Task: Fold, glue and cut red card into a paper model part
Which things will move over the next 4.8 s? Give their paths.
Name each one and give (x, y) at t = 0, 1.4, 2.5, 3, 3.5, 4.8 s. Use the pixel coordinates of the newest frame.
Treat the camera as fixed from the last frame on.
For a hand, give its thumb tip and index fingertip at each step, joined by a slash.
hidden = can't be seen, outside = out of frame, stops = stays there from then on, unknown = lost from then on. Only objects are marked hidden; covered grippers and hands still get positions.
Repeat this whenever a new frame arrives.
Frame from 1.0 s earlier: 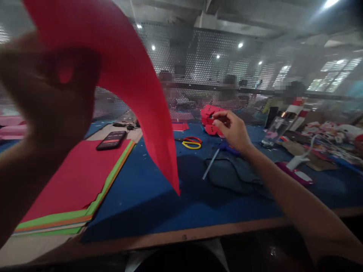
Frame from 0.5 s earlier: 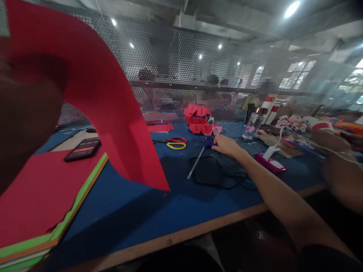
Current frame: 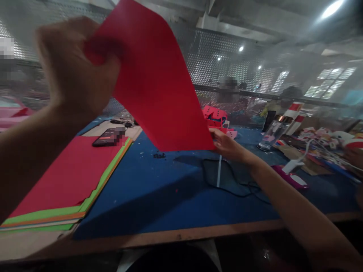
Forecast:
red card sheet: (156, 83) (147, 185) (148, 174) (147, 169) (146, 166) (146, 166)
left hand: (121, 51)/(110, 44) (112, 165)/(122, 158) (167, 220)/(179, 196) (172, 214)/(179, 186) (175, 206)/(178, 180) (172, 208)/(178, 178)
right hand: (205, 147)/(202, 133) (188, 198)/(177, 203) (184, 189)/(189, 188) (193, 184)/(189, 171) (193, 185)/(190, 177) (197, 175)/(194, 172)

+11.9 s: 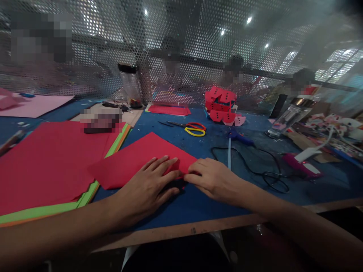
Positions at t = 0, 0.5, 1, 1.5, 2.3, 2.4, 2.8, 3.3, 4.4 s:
left hand: (178, 189)/(184, 173) (175, 193)/(183, 178) (175, 193)/(184, 179) (175, 193)/(183, 179) (177, 188)/(186, 179) (176, 182)/(184, 180) (180, 172)/(182, 176) (181, 173)/(181, 172) (169, 175)/(168, 170)
right hand: (192, 182)/(186, 180) (195, 181)/(188, 180) (206, 179)/(199, 179) (221, 175)/(213, 175) (207, 169)/(199, 168) (192, 171)/(188, 173) (189, 174)/(187, 174) (190, 174)/(190, 174) (189, 174)/(186, 174)

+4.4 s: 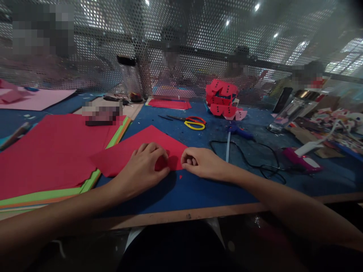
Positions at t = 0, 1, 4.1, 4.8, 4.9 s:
red card sheet: (147, 141) (154, 142) (145, 154) (149, 154) (149, 153)
left hand: (167, 166)/(167, 161) (159, 168)/(161, 161) unknown

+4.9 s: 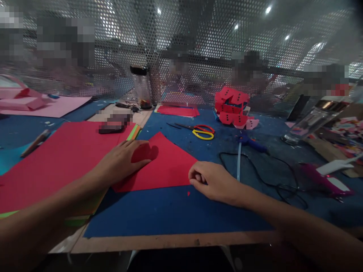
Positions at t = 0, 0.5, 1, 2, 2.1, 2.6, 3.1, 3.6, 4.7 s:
red card sheet: (157, 165) (156, 163) (156, 159) (157, 155) (158, 157) (149, 149) (154, 179) (163, 188) (170, 188)
left hand: (150, 158)/(147, 143) (141, 148)/(139, 133) (139, 144)/(138, 132) (149, 157)/(145, 158) (149, 158)/(146, 160) (142, 151)/(143, 149) (147, 175)/(149, 170) (160, 197)/(163, 183) unknown
right hand: (195, 181)/(193, 181) (195, 182)/(193, 182) (196, 171)/(192, 169) (208, 147)/(205, 140) (210, 145)/(207, 138) (197, 159)/(199, 162) (189, 170)/(186, 164) (188, 174)/(187, 168) (200, 168)/(194, 165)

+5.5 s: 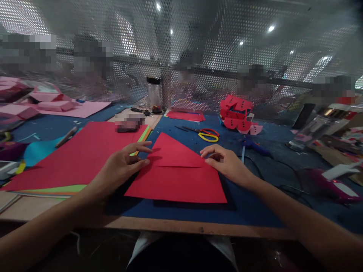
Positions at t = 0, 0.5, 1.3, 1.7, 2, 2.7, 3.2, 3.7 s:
red card sheet: (176, 173) (176, 173) (211, 175) (219, 134) (219, 115) (183, 175) (175, 189) (169, 188)
left hand: (153, 160)/(152, 153) (153, 159)/(154, 157) (195, 135)/(199, 120) (191, 115)/(188, 113) (176, 101)/(177, 97) (165, 154)/(164, 151) (163, 166)/(162, 161) (159, 165)/(159, 160)
right hand: (206, 161)/(202, 159) (205, 159)/(202, 155) (204, 131)/(188, 123) (240, 103)/(223, 109) (222, 133)/(210, 138) (219, 147)/(211, 148) (214, 156)/(208, 152) (210, 176)/(196, 162)

